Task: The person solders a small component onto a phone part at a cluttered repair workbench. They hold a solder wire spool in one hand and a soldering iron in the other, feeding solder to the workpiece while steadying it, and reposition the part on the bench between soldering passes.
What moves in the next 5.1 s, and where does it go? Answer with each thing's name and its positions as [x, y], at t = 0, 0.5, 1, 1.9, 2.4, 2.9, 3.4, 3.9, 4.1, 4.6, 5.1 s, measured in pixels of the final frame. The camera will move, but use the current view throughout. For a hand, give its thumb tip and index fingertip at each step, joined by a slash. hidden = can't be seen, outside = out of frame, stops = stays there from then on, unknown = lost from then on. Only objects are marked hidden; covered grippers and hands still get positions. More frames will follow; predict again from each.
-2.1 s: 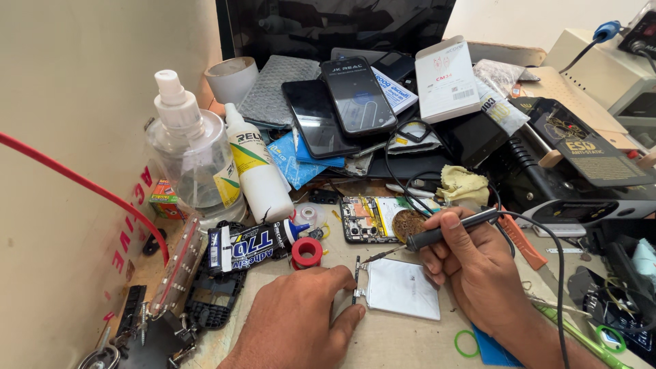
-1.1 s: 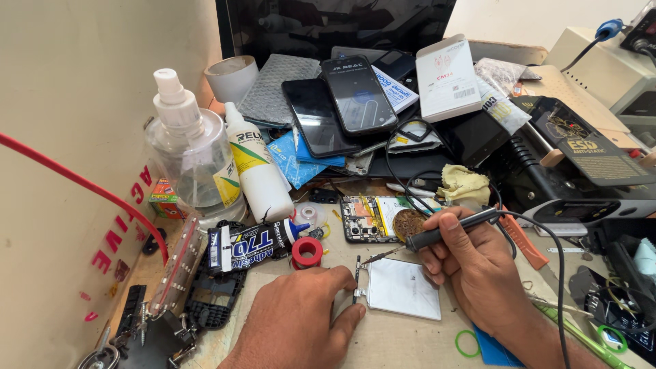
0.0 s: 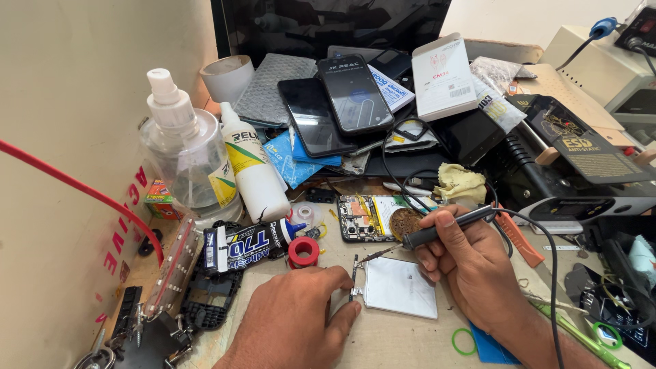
black soldering iron: [435, 234] [434, 234] [433, 234] [432, 233] [433, 233] [432, 234] [431, 235] [434, 235] [436, 234] [488, 224] [479, 230]
right hand: [448, 216]/[427, 230] [449, 215]/[427, 228] [448, 215]/[427, 229] [446, 216]/[425, 230] [449, 214]/[427, 228] [444, 216]/[424, 230] [444, 217]/[426, 231] [448, 219]/[435, 226] [454, 217]/[439, 220] [501, 216]/[484, 216] [487, 222]/[474, 225]

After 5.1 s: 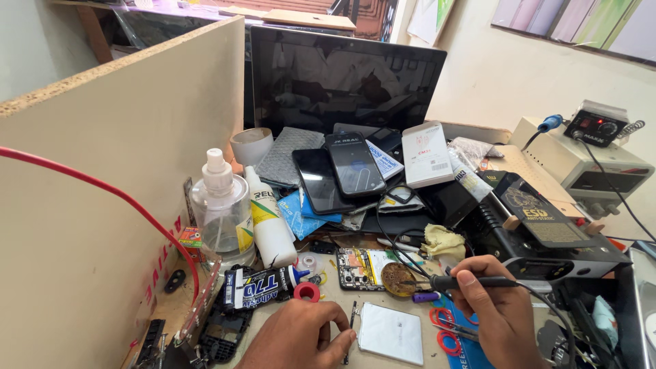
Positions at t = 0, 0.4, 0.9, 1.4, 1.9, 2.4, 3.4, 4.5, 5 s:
black soldering iron: [459, 282] [464, 274] [427, 306] [429, 299] [446, 280] [447, 271] [452, 269] [430, 299] [426, 303]
red solder wire spool: [306, 292] [306, 292] [306, 292] [306, 299] [324, 265] [380, 284] [362, 273] [320, 258] [324, 265]
left hand: [349, 341]/[338, 335] [348, 344]/[337, 332] [354, 352]/[323, 363] [305, 323]/[313, 281] [330, 269]/[329, 252] [400, 291]/[401, 289] [384, 287]/[377, 273] [334, 279]/[335, 266] [333, 287]/[337, 272]
right hand: [465, 275]/[455, 277] [476, 266]/[464, 269] [439, 296]/[428, 295] [442, 293]/[431, 289] [465, 286]/[443, 268] [429, 310]/[439, 287] [430, 304]/[447, 284] [442, 293]/[430, 291] [440, 298]/[427, 296]

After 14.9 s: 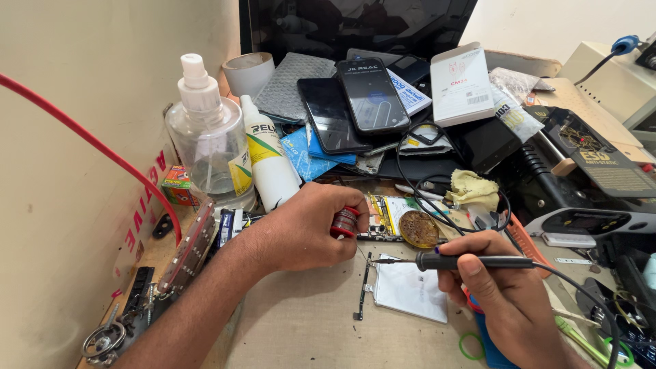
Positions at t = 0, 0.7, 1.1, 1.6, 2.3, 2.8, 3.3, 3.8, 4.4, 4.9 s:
right hand: [467, 259]/[446, 254] [469, 259]/[448, 254] [468, 259]/[446, 255] [468, 261]/[447, 253] [468, 258]/[448, 253] [465, 261]/[445, 255] [463, 262]/[443, 256] [466, 263]/[445, 256] [470, 268]/[449, 258] [467, 278]/[450, 271]

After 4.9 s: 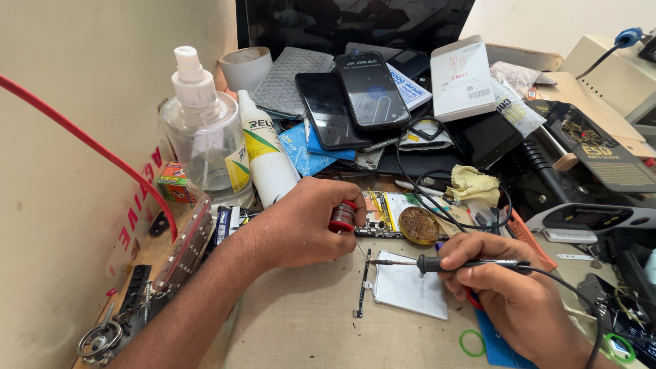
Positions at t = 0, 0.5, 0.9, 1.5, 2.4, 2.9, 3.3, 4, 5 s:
black soldering iron: [451, 264] [452, 259] [452, 256] [455, 262] [467, 261] [467, 263] [461, 268] [457, 268] [453, 271]
right hand: [469, 273]/[452, 266] [470, 258]/[451, 254] [469, 253]/[452, 249] [483, 259]/[454, 252] [498, 256]/[465, 249] [496, 256]/[464, 252] [486, 259]/[459, 256] [476, 264]/[456, 257] [472, 279]/[457, 265]

